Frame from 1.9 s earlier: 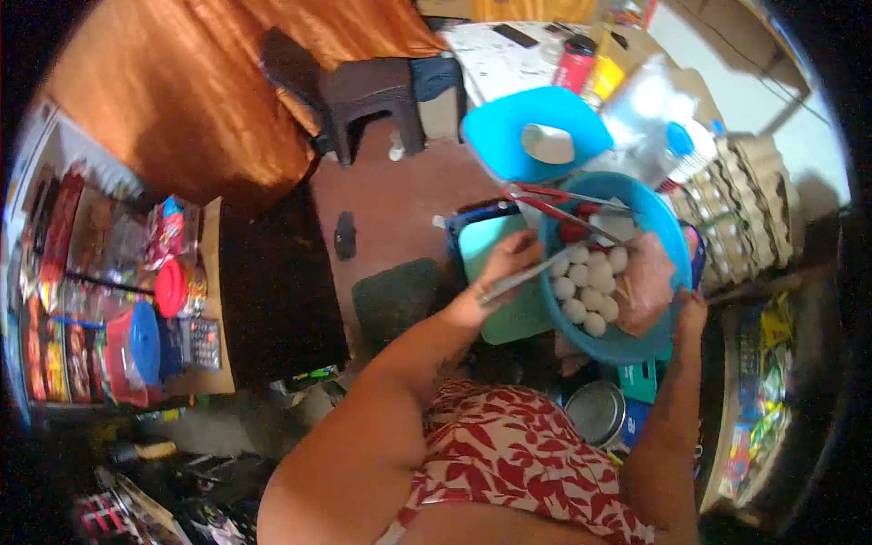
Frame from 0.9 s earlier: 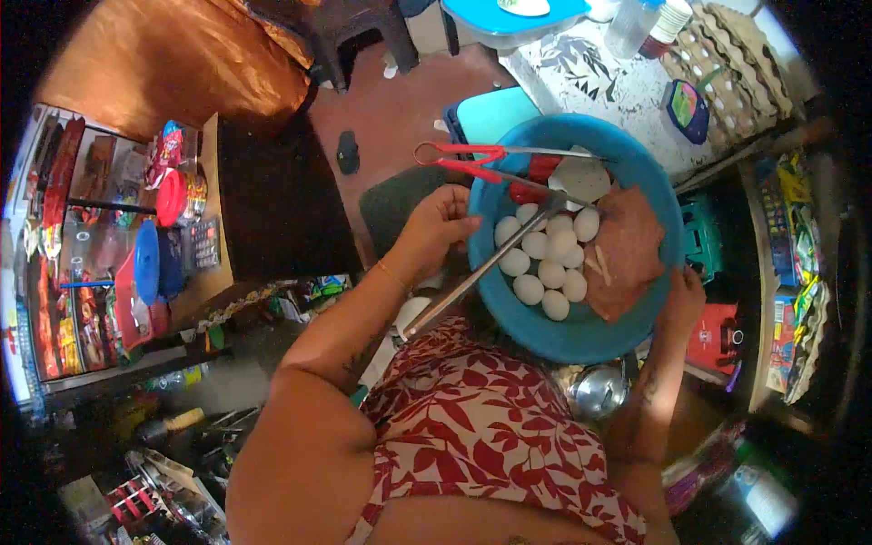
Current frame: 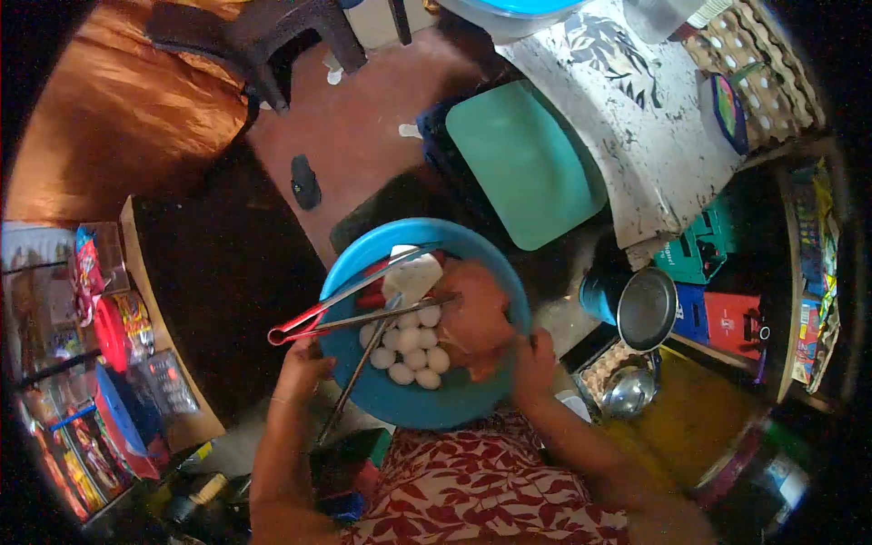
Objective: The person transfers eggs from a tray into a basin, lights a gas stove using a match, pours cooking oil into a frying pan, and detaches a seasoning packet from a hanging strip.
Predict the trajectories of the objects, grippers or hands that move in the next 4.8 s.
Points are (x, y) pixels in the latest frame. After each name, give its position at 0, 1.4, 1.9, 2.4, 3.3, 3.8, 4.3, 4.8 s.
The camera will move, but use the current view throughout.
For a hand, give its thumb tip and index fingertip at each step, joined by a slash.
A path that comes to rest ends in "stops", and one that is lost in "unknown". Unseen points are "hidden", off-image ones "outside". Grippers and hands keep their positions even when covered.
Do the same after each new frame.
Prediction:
round blue basin with eggs and utensils: (424, 323) (429, 254) stops
small stack of white paper cups: hidden hidden outside outside outside outside (715, 0) (688, 222)
left hand: (335, 364)/(330, 332) (385, 307)/(381, 303) (415, 298)/(413, 282) (415, 285)/(410, 274) (472, 260)/(459, 258) (489, 221)/(474, 215) (501, 245)/(487, 237) (707, 186)/(698, 224)
right hand: (523, 337)/(526, 328) (493, 339)/(491, 329) (571, 397)/(572, 388) (596, 370)/(597, 363) (718, 5)/(714, 2) (718, 1)/(717, 0) unknown

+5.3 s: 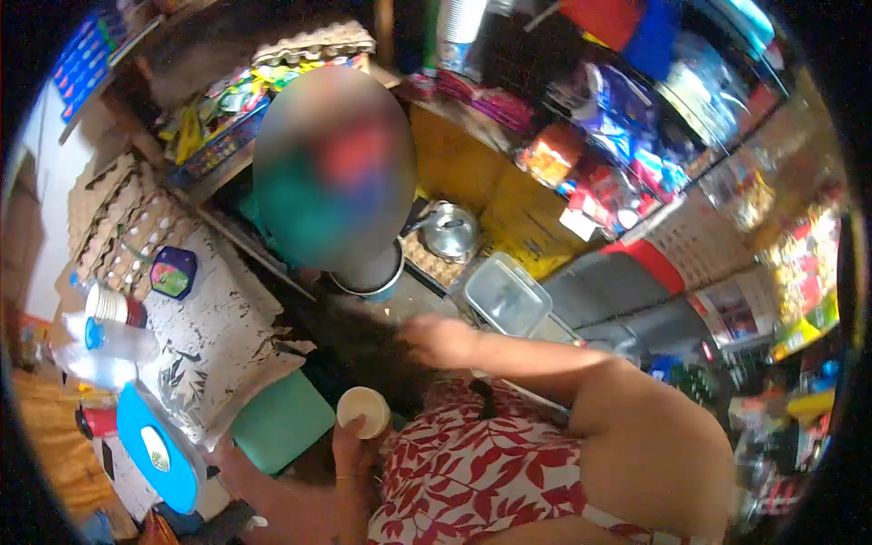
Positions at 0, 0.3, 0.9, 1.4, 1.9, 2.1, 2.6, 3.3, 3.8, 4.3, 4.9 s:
small stack of white paper cups: (362, 411) (386, 393) (382, 336) (395, 380) (380, 406) (387, 428) (466, 362) (537, 334) (553, 347) (572, 375) (605, 446)
small orange matchbox: hidden hidden hidden (322, 57) (451, 332) (530, 354) hidden hidden hidden hidden hidden
left hand: (358, 415)/(361, 403) (384, 397)/(375, 386) (381, 341)/(366, 341) (396, 389)/(382, 389) (382, 412)/(366, 402) (386, 432)/(377, 418) (474, 361)/(463, 348) (543, 334)/(547, 324) (554, 344)/(566, 340) (577, 375)/(582, 367) (616, 443)/(616, 437)
right hand: (415, 354)/(401, 336) (482, 333)/(477, 322) (310, 65)/(325, 53) (310, 61)/(329, 51) (439, 341)/(445, 336) (514, 377)/(521, 364) (556, 454)/(560, 453) (544, 428)/(544, 432) (486, 478)/(484, 481) (522, 510)/(521, 512) (627, 499)/(625, 500)

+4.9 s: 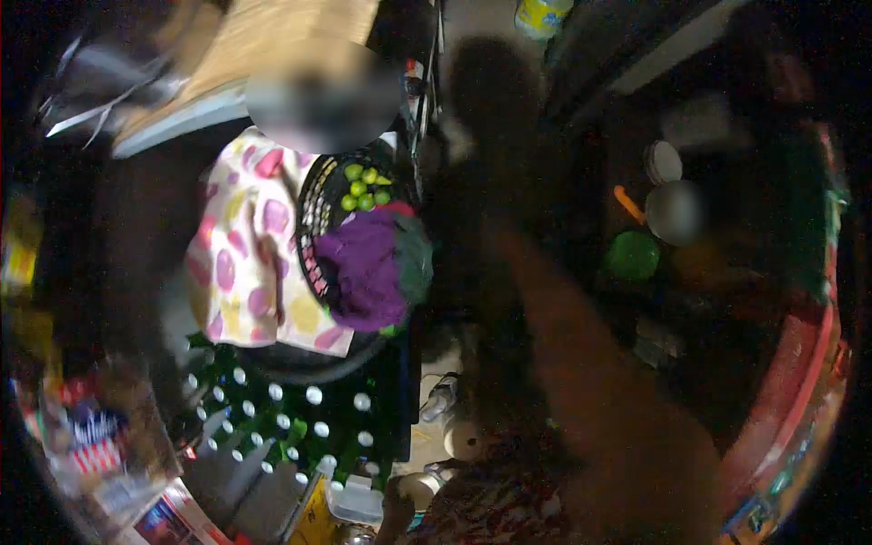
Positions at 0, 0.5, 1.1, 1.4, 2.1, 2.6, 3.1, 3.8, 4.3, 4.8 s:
small stack of white paper cups: (416, 490) (418, 485) (421, 479) (419, 489) outside outside outside outside outside outside
translucent plastic jug with white cap: hidden hidden (488, 204) (518, 301) (478, 418) (467, 405) (395, 528) outside outside outside
left hand: (401, 469)/(392, 458) (392, 442)/(383, 431) (400, 441)/(393, 428) (403, 463)/(394, 449) outside outside outside outside outside outside
right hand: (481, 238)/(485, 230) (434, 167)/(440, 163) (478, 220)/(483, 212) (517, 297)/(523, 287) (482, 456)/(472, 438) (470, 437)/(466, 420) outside/(390, 544) outside outside outside

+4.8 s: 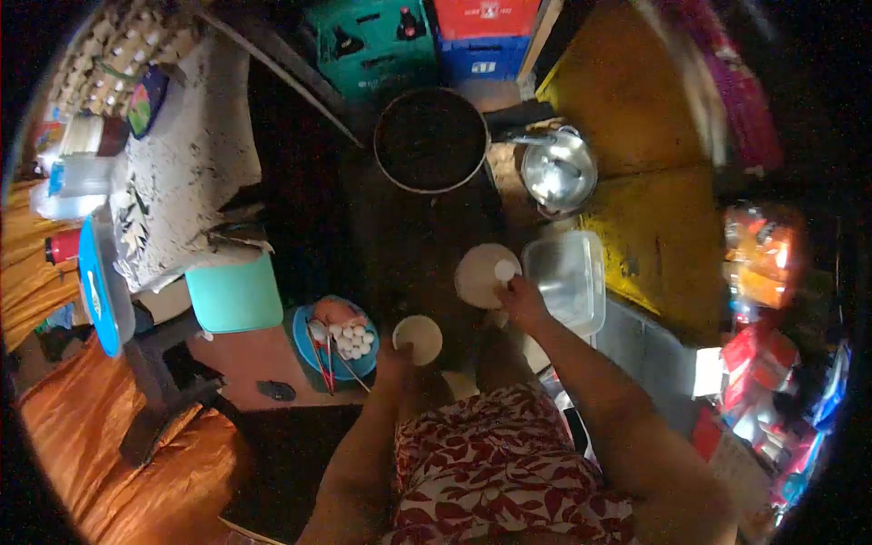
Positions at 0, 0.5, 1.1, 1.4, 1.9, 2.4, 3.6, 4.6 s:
small stack of white paper cups: (417, 339) (394, 279) (381, 219) (389, 207) (407, 251) (441, 260) (428, 258) (351, 333)
translucent plastic jug with white cap: (488, 275) (450, 239) (435, 239) stops
left hand: (410, 343)/(399, 332) (386, 284)/(379, 278) (393, 234)/(379, 223) (391, 216)/(385, 200) (402, 257)/(402, 239) (430, 265)/(424, 250) (259, 341)/(251, 339) (342, 334)/(336, 329)
right hand: (496, 290)/(505, 287) (450, 249)/(458, 243) (442, 251)/(443, 240) (442, 251)/(439, 239) (442, 250)/(451, 244) (446, 271)/(450, 258) (432, 265)/(431, 257) (368, 298)/(366, 294)

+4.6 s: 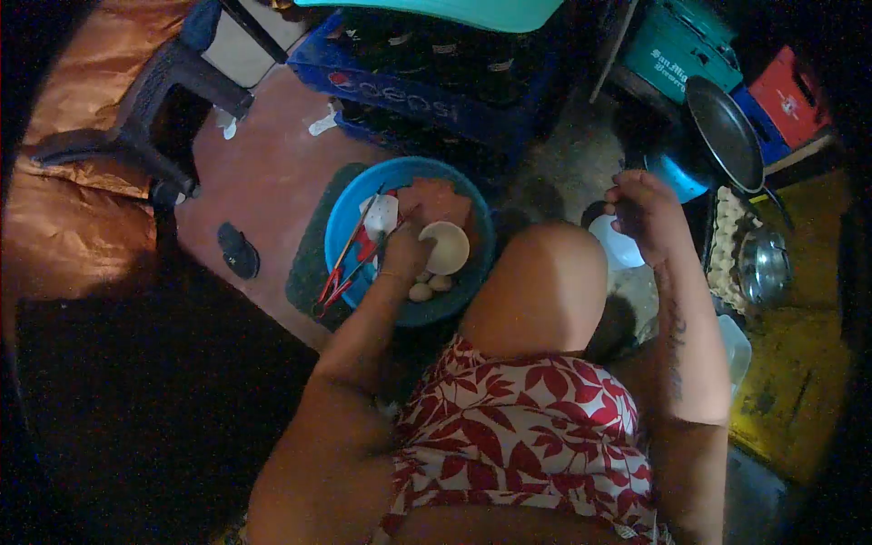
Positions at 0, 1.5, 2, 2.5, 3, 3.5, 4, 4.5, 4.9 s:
small orange matchbox: hidden (730, 183) (709, 201) (703, 188) (716, 211) (719, 207) (707, 217) (688, 211) (675, 182)
wooden matchstick: hidden hidden hidden (746, 221) (720, 210) (722, 198) (693, 164) (670, 141) (679, 126)
left hand: (431, 235)/(424, 224) (730, 180)/(726, 179) (714, 202)/(710, 198) (710, 184)/(705, 182) (724, 198)/(722, 197) (725, 196)/(725, 192) (748, 196)/(746, 187) (668, 131)/(670, 135) (681, 121)/(682, 118)
right hand: (623, 182)/(617, 178) (736, 213)/(743, 203) (703, 219)/(703, 229) (745, 228)/(750, 227) (724, 218)/(724, 218) (724, 208)/(722, 209) (723, 210)/(717, 211) (695, 202)/(694, 200) (690, 170)/(681, 171)

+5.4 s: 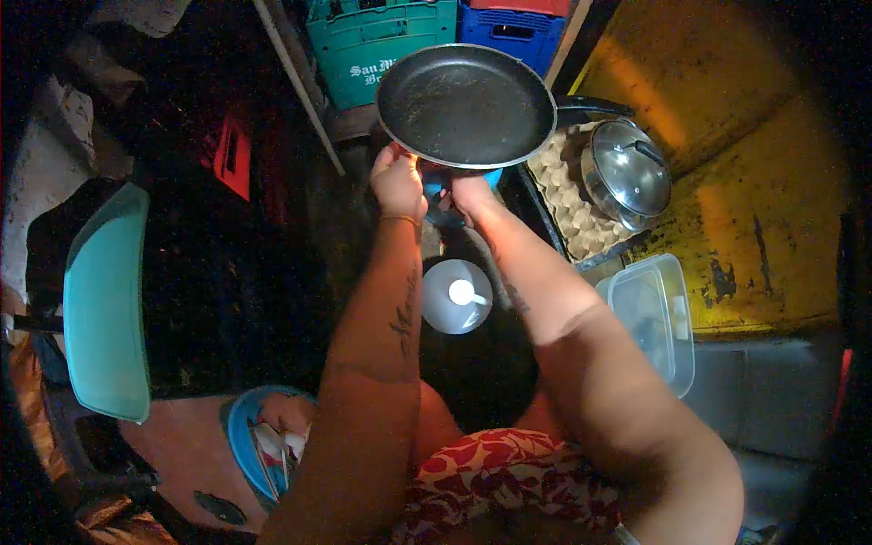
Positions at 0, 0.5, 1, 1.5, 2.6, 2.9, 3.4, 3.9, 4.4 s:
wooden matchstick: (413, 158) (415, 162) hidden hidden (376, 145) (351, 160) (315, 184) (319, 183) (325, 183)
left hand: (412, 144)/(410, 136) (412, 151)/(409, 136) (409, 152)/(407, 140) (410, 148)/(407, 143) (362, 155)/(356, 153) (375, 146)/(374, 145) (321, 191)/(320, 187) (308, 193)/(315, 193) (311, 190)/(318, 197)
right hand: (450, 167)/(441, 178) (448, 176)/(447, 169) (448, 182)/(448, 183) (449, 186)/(453, 189) (454, 187)/(456, 187) (445, 169)/(435, 174) (459, 172)/(450, 173) stops

